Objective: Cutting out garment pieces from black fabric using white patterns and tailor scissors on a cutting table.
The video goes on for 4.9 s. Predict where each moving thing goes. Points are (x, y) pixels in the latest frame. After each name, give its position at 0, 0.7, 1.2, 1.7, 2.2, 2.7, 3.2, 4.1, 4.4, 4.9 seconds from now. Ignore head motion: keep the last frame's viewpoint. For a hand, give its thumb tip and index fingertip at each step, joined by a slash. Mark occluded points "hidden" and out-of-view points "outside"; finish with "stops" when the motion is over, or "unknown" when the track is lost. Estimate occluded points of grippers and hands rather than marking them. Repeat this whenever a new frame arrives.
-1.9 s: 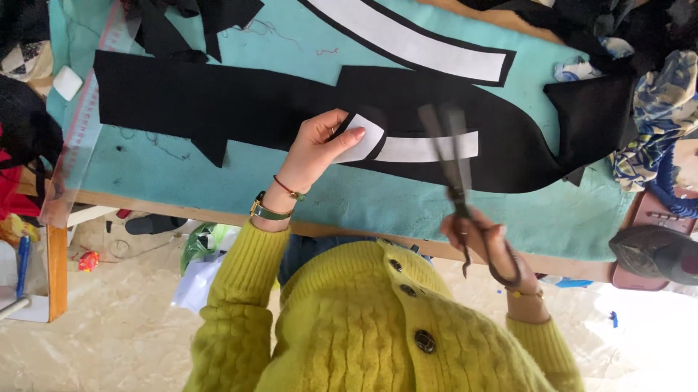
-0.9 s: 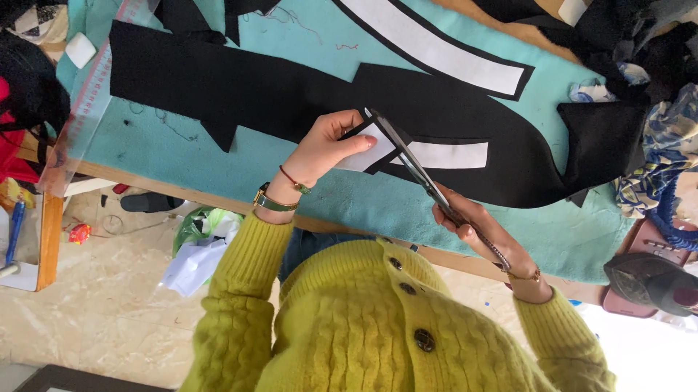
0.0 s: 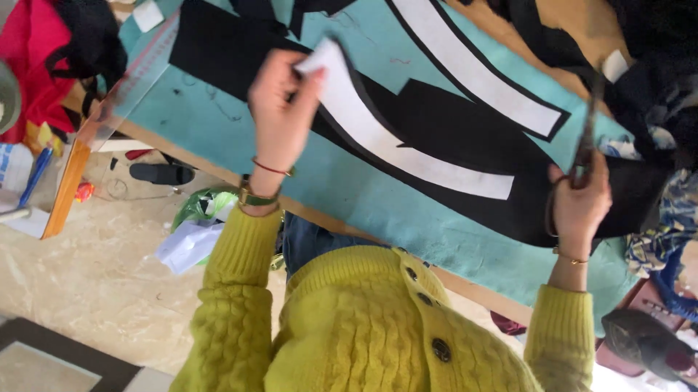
large tailor scissors: (585, 152) (589, 153) (588, 157) (589, 161) (589, 161) (595, 172) (595, 168) (590, 177) stops
curved white pattern strip: (393, 150) (358, 139) (358, 139) (358, 139) (372, 153) (388, 165) (352, 144) (345, 130) stops
long black fabric piece: (398, 125) (398, 125) (398, 125) (398, 125) (402, 140) (417, 154) (416, 147) stops
clear ruler with red markings: (138, 81) (113, 91) (72, 63) (90, 62) stops
left hand: (323, 73)/(314, 67) (173, 42)/(146, 36) (137, 25)/(86, 5) (236, 67)/(204, 77) (235, 95)/(227, 102) (271, 89)/(253, 82) (243, 68)/(230, 77) (244, 54)/(224, 67) (244, 54)/(222, 66) (244, 50)/(225, 72)
right hand: (555, 168)/(594, 148) (557, 177)/(600, 152) (561, 188)/(597, 176) (550, 226)/(569, 240) (573, 241)/(576, 259) (559, 218)/(583, 206) (568, 185)/(592, 178) (425, 196)/(432, 167) stops

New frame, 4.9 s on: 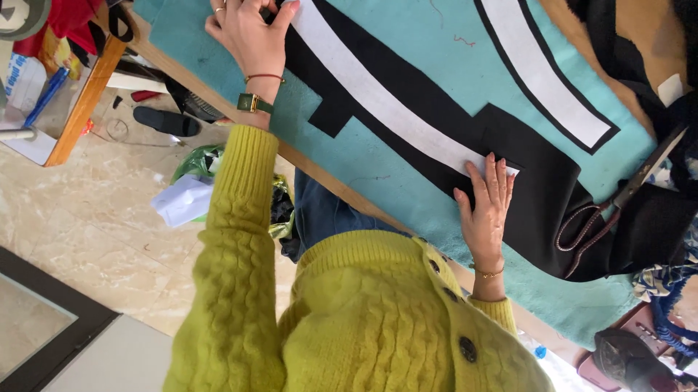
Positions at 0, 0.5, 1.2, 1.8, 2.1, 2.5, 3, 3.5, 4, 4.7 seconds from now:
large tailor scissors: (622, 198) (622, 198) (622, 198) (622, 198) (622, 198) (622, 198) (622, 198) (635, 211) (687, 225) outside
left hand: outside/(273, 20) (287, 4)/(263, 3) (349, 89)/(334, 60) (343, 84)/(333, 64) (343, 85)/(337, 59) (344, 86)/(345, 58) (344, 86)/(336, 52) (406, 129)/(411, 91) (542, 258)/(572, 232) (542, 257)/(569, 230)
right hand: (457, 188)/(468, 164) (451, 189)/(466, 165) (455, 196)/(466, 174) (455, 201)/(468, 177) (460, 194)/(473, 172) (464, 194)/(480, 171) (462, 198)/(474, 178) (588, 249)/(618, 246) (631, 252)/(671, 237) (690, 152)/outside

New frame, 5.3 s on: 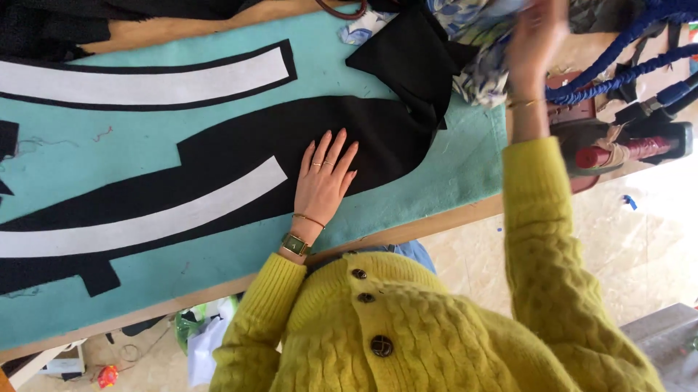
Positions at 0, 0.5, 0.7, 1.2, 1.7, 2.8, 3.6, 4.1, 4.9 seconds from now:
long black fabric piece: (218, 180) (218, 180) (227, 172) (239, 166) (236, 163) hidden hidden (260, 153) (273, 152)
blue and white floral cloth: (485, 44) (441, 32) (421, 27) stops
left hand: (355, 169)/(357, 142) (362, 170)/(362, 138) (363, 168)/(363, 137) (364, 170)/(365, 140) (362, 173)/(366, 142) (363, 174)/(367, 143) (366, 176)/(367, 144) (369, 177)/(371, 145) (420, 203)/(426, 163)

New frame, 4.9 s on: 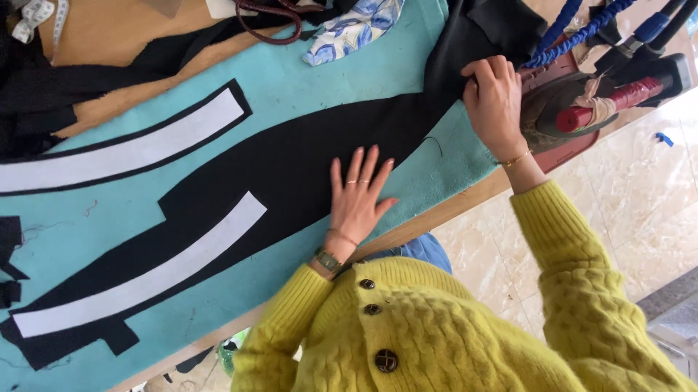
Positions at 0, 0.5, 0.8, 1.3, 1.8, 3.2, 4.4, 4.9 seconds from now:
curved white strip with black fabric border: (118, 156) (118, 156) (118, 156) (116, 160) (249, 153) (290, 156) stops
long black fabric piece: (238, 185) (238, 191) (254, 209) stops
left hand: (398, 200)/(391, 160) (395, 225)/(396, 200) (343, 251)/(344, 229) (238, 311)/(236, 289) (185, 224)/(166, 217) (183, 199)/(181, 209) (190, 208)/(175, 212) (191, 208)/(175, 213)
right hand: (466, 90)/(464, 78) (418, 104)/(417, 92) (261, 147)/(252, 136) (153, 154)/(154, 139) (308, 129)/(295, 112) (384, 123)/(396, 107) (418, 128)/(427, 115) (423, 120)/(422, 116)

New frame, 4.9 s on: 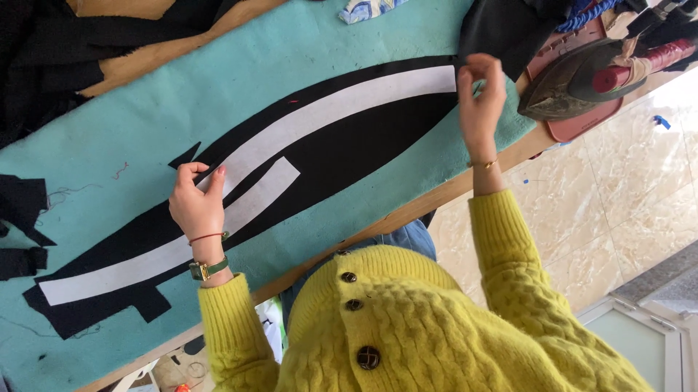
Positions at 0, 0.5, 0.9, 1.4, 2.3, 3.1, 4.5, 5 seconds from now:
left hand: (222, 167)/(206, 172) (223, 167)/(207, 171) (224, 166)/(207, 171) (222, 166)/(206, 170) (223, 165)/(206, 169) (223, 166)/(206, 170) (344, 141)/(332, 124) (433, 118)/(431, 79)
right hand: (462, 73)/(462, 68) (443, 78)/(446, 83) (455, 54)/(461, 60) (463, 61)/(475, 63) (412, 103)/(418, 105) (468, 73)/(481, 61) (470, 85)/(462, 53) (476, 54)/(474, 56)

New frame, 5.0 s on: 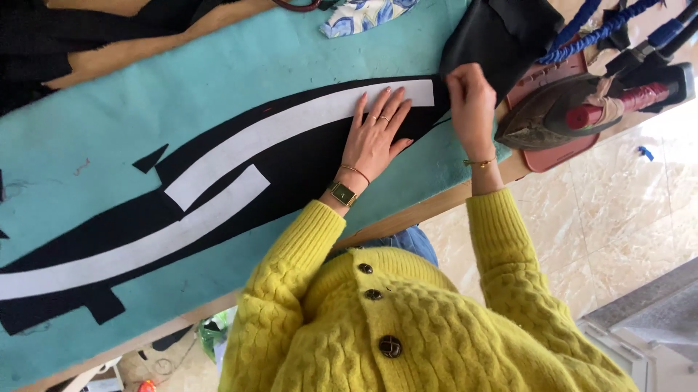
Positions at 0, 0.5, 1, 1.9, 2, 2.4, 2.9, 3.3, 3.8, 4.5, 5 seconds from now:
curved white strip with black fabric border: (292, 121) (287, 122) (274, 127) (269, 125) (270, 125) (269, 125) (284, 121) (287, 120) (287, 122) (280, 125) (260, 142)
left hand: (411, 138)/(411, 100) (394, 169)/(389, 131) (245, 229)/(230, 218) (221, 219)/(179, 201) (221, 219)/(180, 201) (220, 216)/(179, 199) (222, 218)/(183, 198) (218, 216)/(183, 197) (218, 215)/(183, 199) (241, 226)/(205, 206) (241, 240)/(203, 223)
right hand: (456, 80)/(454, 82) (416, 101)/(419, 82) (327, 154)/(325, 134) (305, 158)/(305, 129) (304, 159)/(305, 129) (302, 157)/(305, 130) (326, 146)/(333, 121) (372, 131)/(387, 105) (390, 121)/(405, 100) (363, 138)/(366, 120) (239, 238)/(223, 211)

